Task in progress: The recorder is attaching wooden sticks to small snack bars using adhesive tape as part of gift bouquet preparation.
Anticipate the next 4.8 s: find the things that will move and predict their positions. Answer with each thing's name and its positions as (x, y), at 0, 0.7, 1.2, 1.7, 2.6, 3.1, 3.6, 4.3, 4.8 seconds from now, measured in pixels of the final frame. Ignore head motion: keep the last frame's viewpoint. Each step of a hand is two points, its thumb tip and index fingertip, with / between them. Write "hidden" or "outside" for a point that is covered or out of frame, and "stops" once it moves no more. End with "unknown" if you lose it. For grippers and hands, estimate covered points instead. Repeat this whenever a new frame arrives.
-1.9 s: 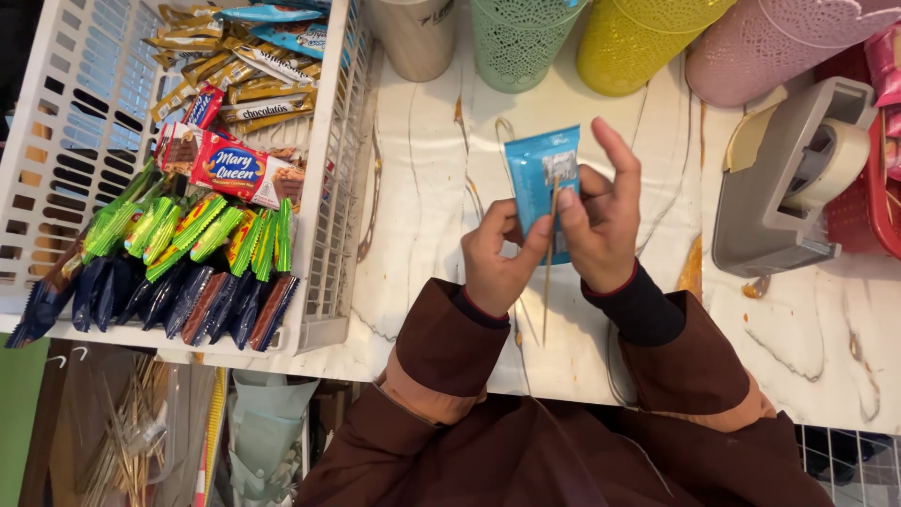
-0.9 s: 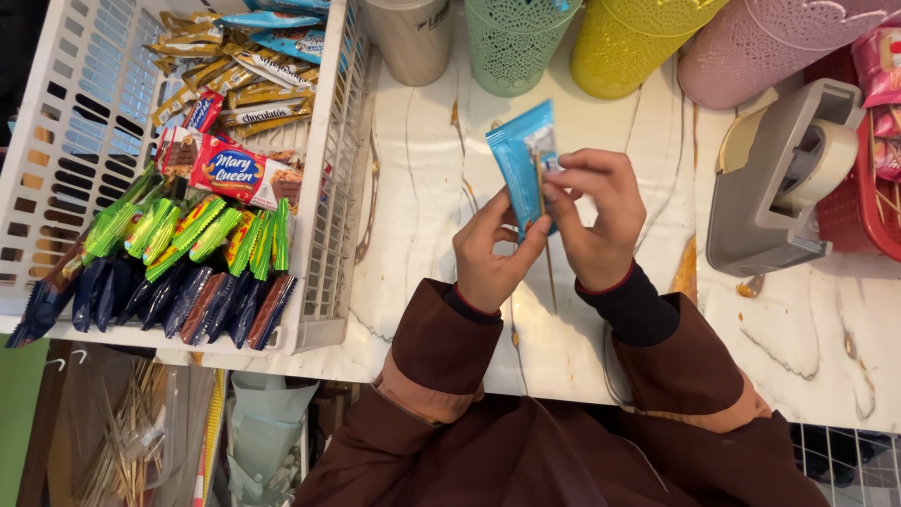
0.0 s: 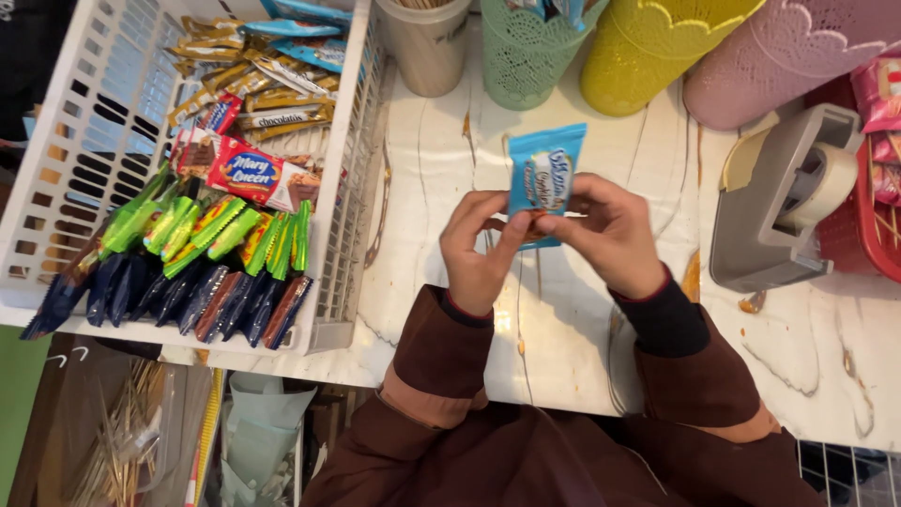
blue cookie packet: (543, 183) hidden hidden outside outside stops
blue cookie packet: (291, 28) (291, 28) (291, 28) (291, 28) (291, 28) (286, 43) (295, 34) (412, 173) (441, 170)
left hand: (521, 215)/(517, 192) (502, 200)/(507, 190) (499, 203)/(503, 193) (494, 200)/(499, 190) (393, 240)/(356, 220) (358, 272)/(334, 233) (360, 266)/(345, 227) (328, 241)/(380, 167) (463, 204)/(419, 154)
right hand: (548, 220)/(550, 191) outside unknown

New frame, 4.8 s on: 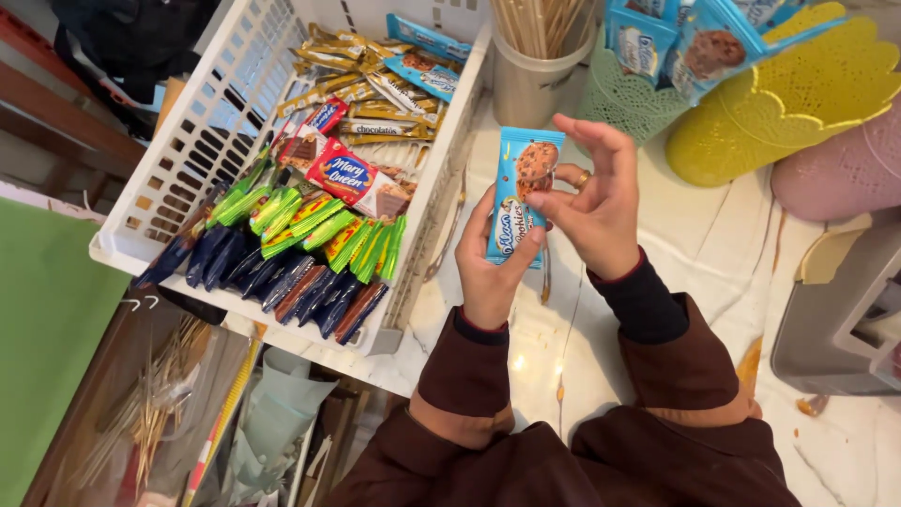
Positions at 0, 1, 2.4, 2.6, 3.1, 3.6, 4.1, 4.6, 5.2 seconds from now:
blue cookie packet: (522, 197) (511, 195) (540, 190) (556, 192) (557, 188) (587, 204) (683, 274) (683, 285) (681, 284)
wooden stick: hidden hidden (572, 253) (555, 248) (560, 256) (578, 271) (648, 334) stops
left hand: (539, 232)/(506, 178) (507, 220)/(490, 184) (531, 217)/(528, 186) (546, 224)/(539, 185) (562, 234)/(544, 184) (588, 246)/(578, 199) (671, 313)/(671, 266) (672, 322)/(672, 277) (670, 321)/(672, 275)
right hand: (535, 198)/(579, 124) (527, 191)/(540, 142) (604, 217)/(601, 205) (569, 220)/(570, 209) (568, 217)/(592, 183) (619, 230)/(652, 197) outside outside/(899, 347) outside

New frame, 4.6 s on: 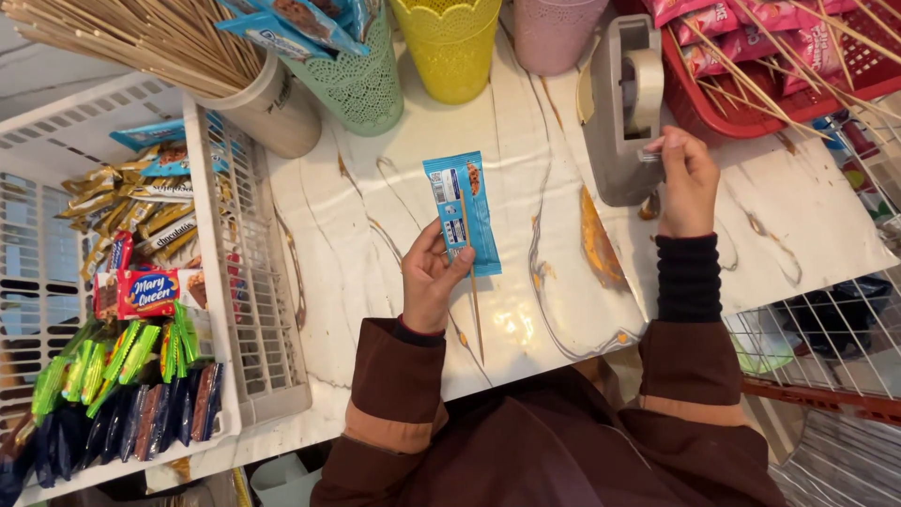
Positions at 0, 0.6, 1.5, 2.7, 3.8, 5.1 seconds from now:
blue cookie packet: (463, 214) (458, 216) (448, 212) (412, 208) (383, 216) (379, 244)
wooden stick: (472, 277) (467, 276) (460, 274) (435, 268) (404, 274) (397, 299)
piece of clear tape: hidden (654, 148) (655, 165) (429, 236) (380, 239) (378, 250)
left hand: (470, 250)/(457, 212) (466, 251)/(453, 212) (458, 249)/(445, 211) (427, 245)/(404, 206) (399, 244)/(384, 213) (371, 249)/(384, 252)
right hand: (673, 138)/(654, 144) (687, 151)/(680, 163) (660, 174)/(654, 190) (467, 218)/(437, 234) (408, 225)/(388, 237) (379, 248)/(386, 175)

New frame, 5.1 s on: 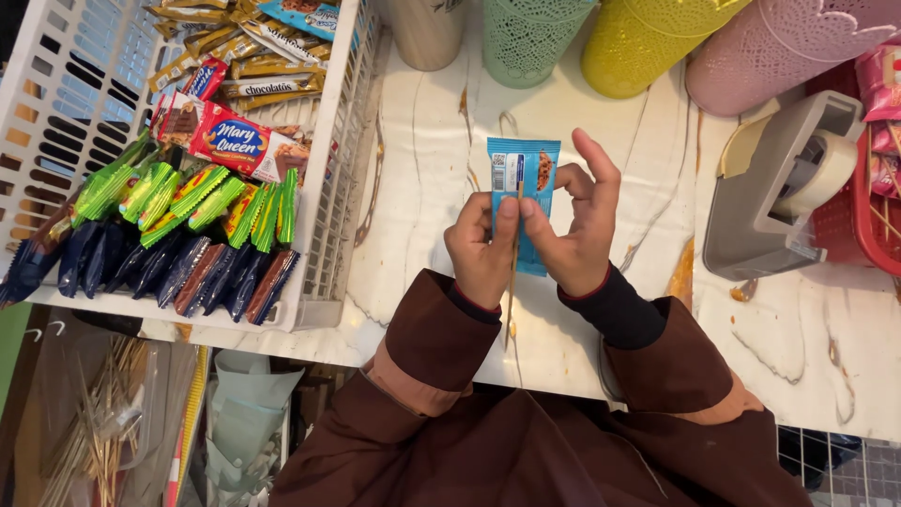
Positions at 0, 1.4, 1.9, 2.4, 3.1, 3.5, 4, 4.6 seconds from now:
blue cookie packet: (522, 201) hidden hidden outside hidden hidden hidden hidden
blue cookie packet: (303, 14) (303, 14) (303, 14) (303, 14) (303, 14) (305, 50) (327, 35) (289, 27)
left hand: (512, 203)/(515, 211) (522, 235)/(506, 209) (513, 228)/(500, 207) (512, 226)/(500, 205) (470, 230)/(454, 213) (426, 240)/(404, 226) (404, 251)/(384, 223) (409, 232)/(391, 207)
right hand: (522, 206)/(581, 138) outside unknown

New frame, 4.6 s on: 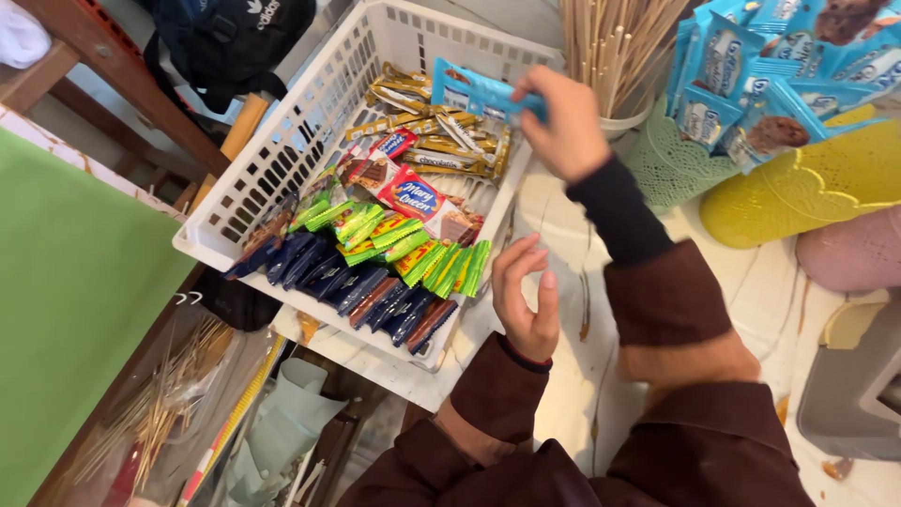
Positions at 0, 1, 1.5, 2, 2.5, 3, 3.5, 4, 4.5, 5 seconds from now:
blue cookie packet: (487, 93) (591, 232) (591, 228) (594, 248) (562, 233) (574, 238) (565, 233) (569, 229) (592, 229) (611, 243)
left hand: (549, 274)/(541, 250) (578, 258)/(569, 234) (600, 274)/(584, 220) (588, 269)/(590, 246) (564, 246)/(563, 236) (571, 248)/(569, 234) (565, 248)/(552, 215) (570, 253)/(552, 216) (596, 273)/(574, 218) (605, 286)/(587, 228)
right hand: (528, 115)/(523, 97) (621, 236)/(632, 201) (597, 249)/(611, 214) (610, 240)/(616, 215) (611, 115)/(613, 102) (612, 91)/(621, 87) (721, 55)/(731, 57) (623, 262)/(622, 244) (602, 262)/(605, 245) (619, 255)/(633, 223)

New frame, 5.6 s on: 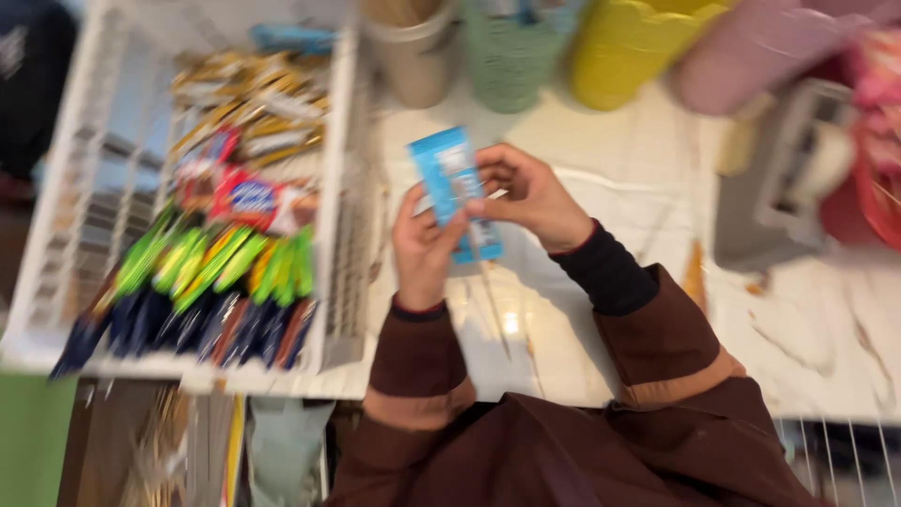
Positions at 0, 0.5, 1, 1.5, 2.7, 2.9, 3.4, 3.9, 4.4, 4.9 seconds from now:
blue cookie packet: (456, 194) (473, 194) (523, 219) (529, 218) (529, 220) (527, 221) (519, 209) (478, 204) stops
wooden stick: (481, 268) (496, 270) (536, 298) (539, 294) (538, 285) (536, 284) (533, 279) (504, 266) stops
piece of clear tape: hidden hidden hidden (791, 216) (798, 242) (793, 238) (690, 226) (492, 225) stops
left hand: (462, 216)/(439, 181) (481, 215)/(459, 179) (527, 235)/(508, 199) (535, 236)/(516, 201) (537, 240)/(519, 203) (536, 240)/(519, 204) (528, 231)/(507, 194) (488, 224)/(465, 186) (486, 227)/(479, 200) (487, 230)/(482, 195)
right hand: (479, 206)/(474, 169) (802, 228)/(808, 224) (834, 220)/(820, 220) (806, 220)/(806, 208) (796, 248)/(789, 251) (787, 248)/(790, 244) (736, 245)/(706, 229) (531, 215)/(497, 224) (505, 222)/(490, 222) (496, 224)/(488, 216)

